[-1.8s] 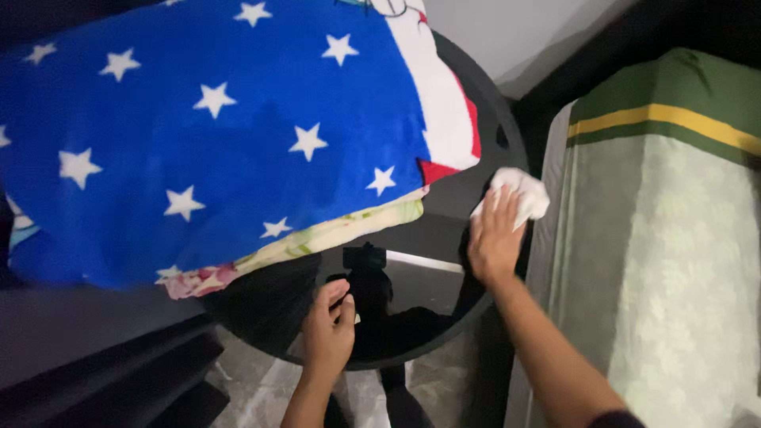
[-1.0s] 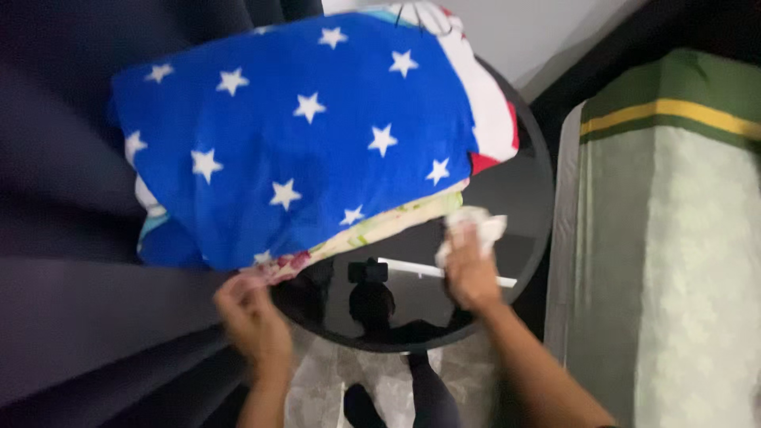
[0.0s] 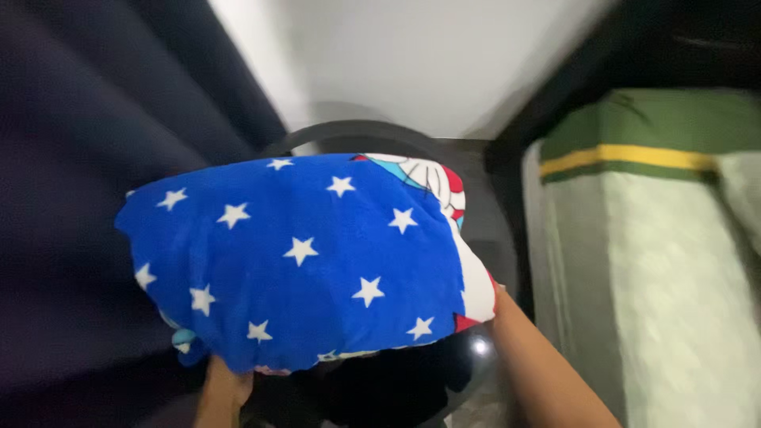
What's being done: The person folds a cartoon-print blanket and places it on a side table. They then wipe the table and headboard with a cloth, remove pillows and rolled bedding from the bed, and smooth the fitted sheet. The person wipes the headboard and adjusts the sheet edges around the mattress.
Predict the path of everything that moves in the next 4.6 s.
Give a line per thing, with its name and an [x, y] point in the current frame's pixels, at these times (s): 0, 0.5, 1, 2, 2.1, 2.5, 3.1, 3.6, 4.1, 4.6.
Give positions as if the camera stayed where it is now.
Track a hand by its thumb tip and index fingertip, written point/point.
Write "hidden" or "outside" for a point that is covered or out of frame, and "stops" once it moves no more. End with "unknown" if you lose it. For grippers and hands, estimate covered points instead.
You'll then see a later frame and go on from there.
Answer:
stack of folded blankets, blue star-print and floral: [307, 259] [571, 235] outside [742, 234] stops
white wiping cloth: hidden hidden hidden [503, 291] [505, 291] [508, 195] [301, 311] [497, 188] [396, 283] [512, 305]
left hand: [235, 332]/[246, 320] [474, 236]/[482, 226] outside/[707, 222] [431, 293]/[425, 278] [414, 292]/[407, 279] [381, 289]/[369, 275] [300, 321]/[279, 313] [364, 283]/[346, 268] [356, 290]/[344, 270] [392, 312]/[386, 287]
right hand: [421, 254]/[406, 255] [737, 358]/[695, 336] outside [475, 312]/[496, 279] [466, 306]/[491, 280] [471, 211]/[488, 186] [320, 356]/[297, 327] [472, 213]/[482, 188] [385, 328]/[384, 292] [501, 344]/[509, 317]

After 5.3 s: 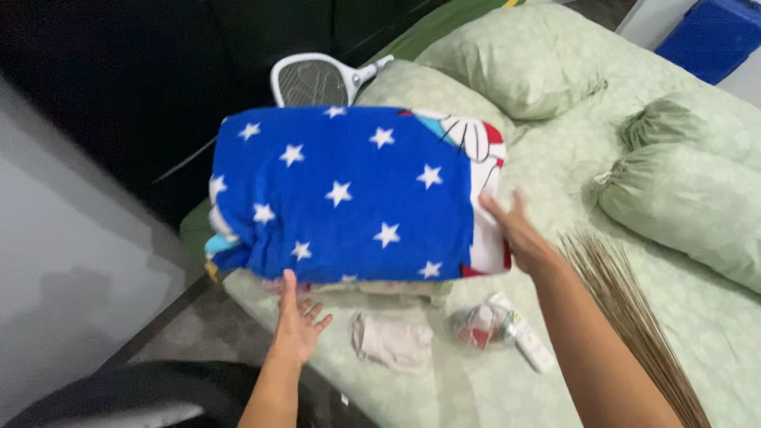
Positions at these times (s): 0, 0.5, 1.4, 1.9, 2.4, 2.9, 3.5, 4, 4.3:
stack of folded blankets, blue star-print and floral: [357, 196] [350, 187] outside outside stops
clear container of small bottles: [482, 326] [482, 326] [482, 326] [482, 326] [482, 326] [482, 326] [474, 292] [331, 333] outside
left hand: [288, 278]/[293, 288] [286, 249]/[299, 241] outside outside [302, 276]/[314, 272] [359, 245]/[360, 246] [416, 299]/[419, 298] [291, 373]/[298, 365] outside
right hand: [487, 199]/[508, 194] [447, 204]/[435, 210] [152, 365]/[160, 367] [184, 372]/[189, 342] [422, 240]/[423, 234] [452, 251]/[464, 248] [483, 294]/[472, 280] [359, 318]/[349, 307] [284, 401]/[271, 395]

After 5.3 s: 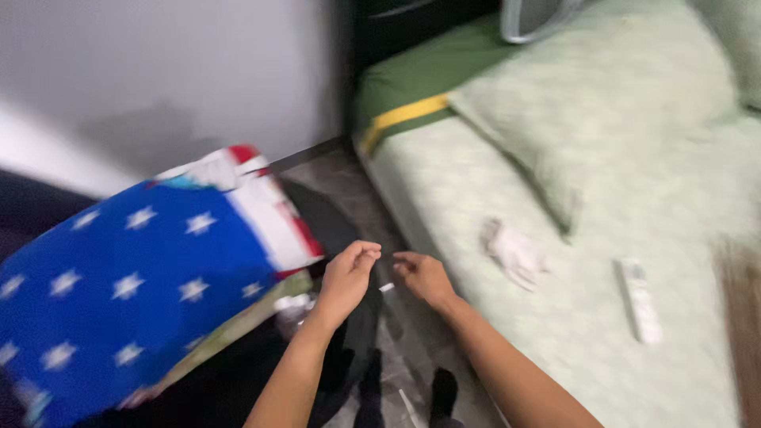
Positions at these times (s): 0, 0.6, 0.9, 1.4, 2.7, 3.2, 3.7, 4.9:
white remote control: [639, 300] [628, 290] [611, 283] [377, 319] [268, 339] hidden hidden hidden
left hand: [372, 252]/[378, 248] [549, 291]/[551, 285] [534, 294]/[535, 287] [357, 317]/[353, 310] [319, 334]/[320, 326] [489, 244]/[491, 236] [479, 132]/[470, 123] [576, 86]/[553, 60]
right hand: [400, 268]/[401, 256] [603, 314]/[638, 299] [587, 308]/[612, 292] [397, 341]/[400, 305] [342, 321]/[360, 295] [567, 253]/[570, 247] [570, 211]/[586, 225] [731, 256]/[720, 257]

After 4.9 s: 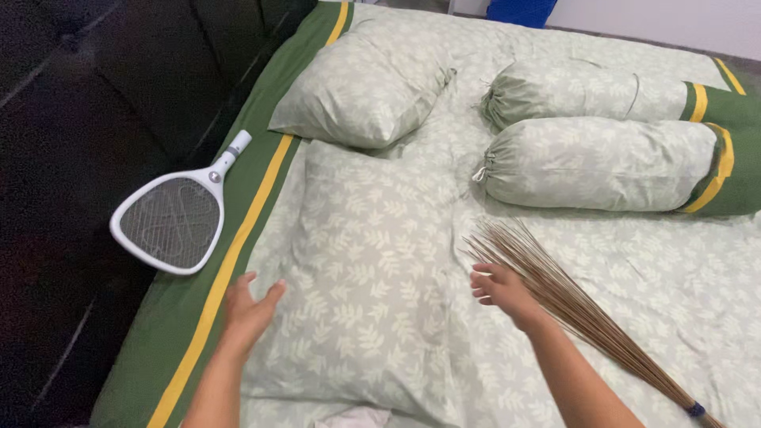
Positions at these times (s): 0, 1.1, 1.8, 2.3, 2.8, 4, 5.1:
pale green leaf-print pillow: [357, 279] [389, 149] [456, 276] [582, 330] outside outside outside
left hand: [281, 286]/[250, 275] [309, 143]/[294, 142] [297, 115]/[309, 113] outside unknown
right hand: [476, 275]/[475, 269] [471, 147]/[483, 143] [573, 235]/[560, 228] outside unknown

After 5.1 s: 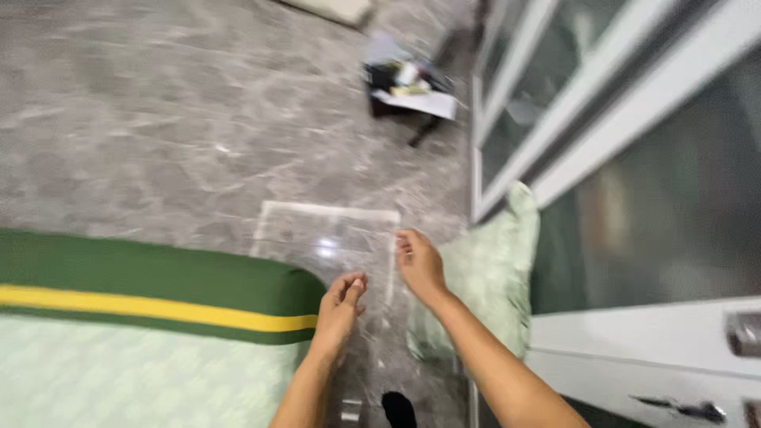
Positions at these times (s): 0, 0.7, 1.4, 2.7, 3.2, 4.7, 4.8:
green bolster with yellow stripe: hidden hidden hidden outside outside [467, 117] [457, 143]
left hand: [356, 283]/[361, 275] outside outside outside outside [413, 139]/[427, 154] [424, 154]/[433, 168]
right hand: [402, 253]/[398, 237] outside outside outside outside [423, 177]/[426, 181] [425, 199]/[429, 204]

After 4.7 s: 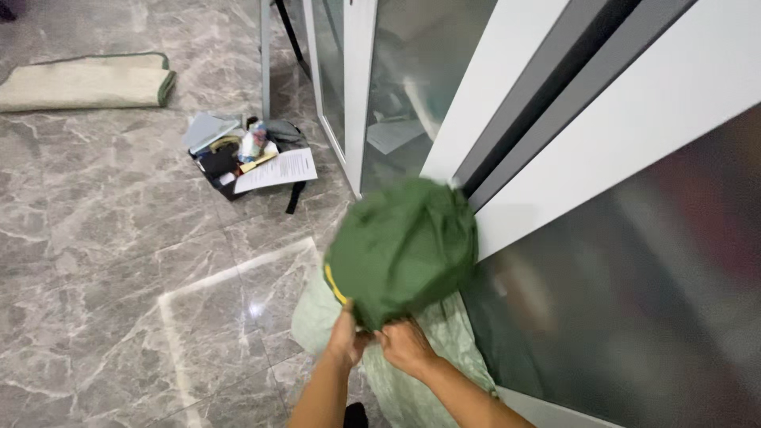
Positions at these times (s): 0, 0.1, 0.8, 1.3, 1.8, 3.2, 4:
green bolster with yellow stripe: [386, 262] [388, 282] [368, 302] [368, 302] hidden hidden hidden
left hand: [349, 297]/[365, 297] [365, 304]/[377, 306] [266, 390]/[273, 364] outside unknown
right hand: [378, 335]/[382, 334] [388, 346]/[392, 347] [278, 384]/[273, 385] outside unknown

